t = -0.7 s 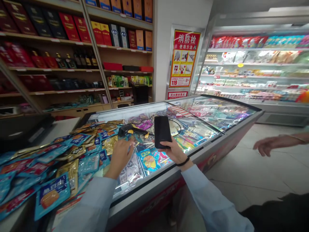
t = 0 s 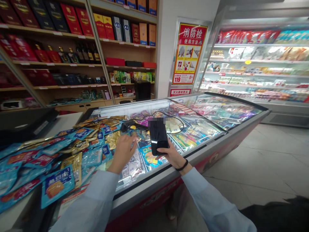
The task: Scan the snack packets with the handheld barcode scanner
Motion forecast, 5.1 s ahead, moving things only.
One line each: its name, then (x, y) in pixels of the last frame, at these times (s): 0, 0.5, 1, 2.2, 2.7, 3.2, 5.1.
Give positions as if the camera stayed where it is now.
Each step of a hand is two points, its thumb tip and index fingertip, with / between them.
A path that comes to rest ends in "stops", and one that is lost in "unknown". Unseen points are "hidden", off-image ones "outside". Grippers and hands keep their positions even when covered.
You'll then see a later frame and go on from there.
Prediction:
black handheld barcode scanner: (128, 126) (128, 126) (128, 126) (128, 126) (128, 126) (128, 126) (148, 111)
left hand: (137, 140)/(138, 140) (137, 141)/(138, 140) (137, 141)/(138, 140) (140, 145)/(143, 147) (141, 145)/(142, 148) (124, 136)/(126, 135) (109, 129)/(106, 130)
right hand: (158, 150)/(159, 133) (161, 143)/(159, 134) (166, 138)/(158, 135) unknown

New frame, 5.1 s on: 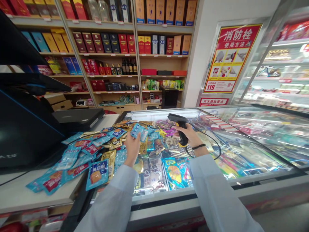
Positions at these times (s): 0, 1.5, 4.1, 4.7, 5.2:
black handheld barcode scanner: (179, 121) (163, 132) (204, 128) (202, 127) (243, 135)
blue snack packet: (139, 132) (140, 132) (214, 155) stops
left hand: (139, 133)/(136, 133) (140, 133)/(140, 136) (167, 141)/(169, 142) (147, 139)/(149, 138) (217, 150)/(211, 143)
right hand: (174, 127)/(177, 127) (163, 139)/(167, 142) (201, 133)/(207, 136) (201, 133)/(203, 133) (239, 142)/(240, 137)

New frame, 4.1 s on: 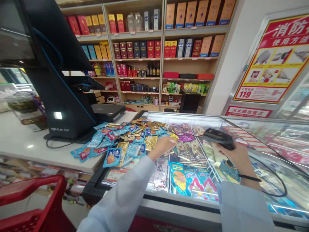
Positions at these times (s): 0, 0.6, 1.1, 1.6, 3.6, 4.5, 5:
black handheld barcode scanner: (218, 138) (216, 137) (266, 157) (306, 173) (236, 118) (288, 129) outside
left hand: (175, 144)/(177, 146) (156, 138)/(159, 137) (233, 168)/(228, 158) (235, 170)/(231, 158) (201, 137)/(200, 134) (302, 199)/(294, 187) outside
right hand: (216, 143)/(222, 148) (215, 143)/(219, 144) (267, 165)/(270, 159) (272, 191)/(264, 182) (245, 127)/(243, 119) (279, 136)/(280, 134) outside

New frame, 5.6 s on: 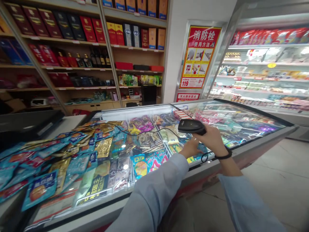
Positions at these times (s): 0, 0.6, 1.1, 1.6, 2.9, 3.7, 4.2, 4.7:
black handheld barcode scanner: (192, 127) (171, 123) (128, 132) (129, 135) (127, 137) (175, 126) (178, 134) (175, 125)
blue snack packet: hidden hidden (111, 133) (100, 131) (102, 135) (165, 139) (175, 146) (177, 149)
left hand: (203, 152)/(202, 139) (161, 140)/(160, 137) (105, 139)/(104, 135) (98, 135)/(98, 134) (101, 134)/(100, 133) (163, 137)/(162, 136) (174, 144)/(170, 141) (152, 130)/(153, 129)
right hand: (193, 132)/(195, 127) (173, 128)/(177, 124) (129, 137)/(133, 135) (130, 140)/(133, 134) (128, 143)/(131, 141) (176, 132)/(177, 129) (181, 139)/(182, 137) (175, 130)/(178, 126)

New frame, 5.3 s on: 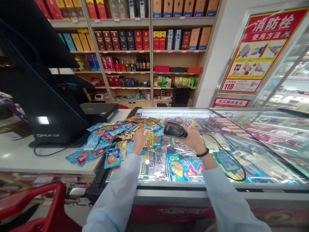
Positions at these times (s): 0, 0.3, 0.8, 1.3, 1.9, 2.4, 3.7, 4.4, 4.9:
black handheld barcode scanner: (175, 130) (168, 133) (167, 134) (172, 131) (173, 130) (173, 130) (236, 130) (244, 143) (237, 132)
gold snack packet: (149, 139) (147, 137) (149, 137) (155, 130) (157, 130) (157, 129) (223, 156) (240, 165) (236, 168)
left hand: (147, 132)/(146, 131) (150, 139)/(142, 136) (151, 141)/(144, 138) (152, 133)/(152, 132) (155, 133)/(154, 132) (155, 133)/(153, 132) (219, 158)/(217, 156) (240, 165)/(227, 156) (199, 135)/(197, 132)
right hand: (176, 136)/(177, 129) (170, 138)/(171, 133) (168, 139)/(169, 133) (172, 136)/(174, 134) (172, 136)/(174, 132) (172, 136)/(175, 132) (240, 138)/(241, 134) (245, 149)/(246, 146) (237, 139)/(240, 132)

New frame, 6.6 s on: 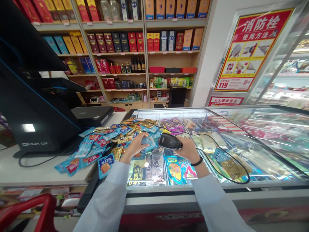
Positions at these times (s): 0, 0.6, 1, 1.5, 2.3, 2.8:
black handheld barcode scanner: (170, 142) (171, 141) (171, 142) (171, 141) (170, 141) (200, 127)
blue snack packet: (149, 143) (151, 140) (150, 140) (149, 139) (151, 141) (170, 137)
left hand: (148, 144)/(149, 135) (152, 141)/(148, 135) (150, 138)/(150, 134) (150, 138)/(149, 133) (151, 139)/(151, 134) (171, 137)/(167, 131)
right hand: (174, 147)/(173, 142) (175, 146)/(173, 142) (175, 147)/(174, 143) (175, 147)/(173, 141) (174, 146)/(174, 142) (202, 135)/(202, 131)

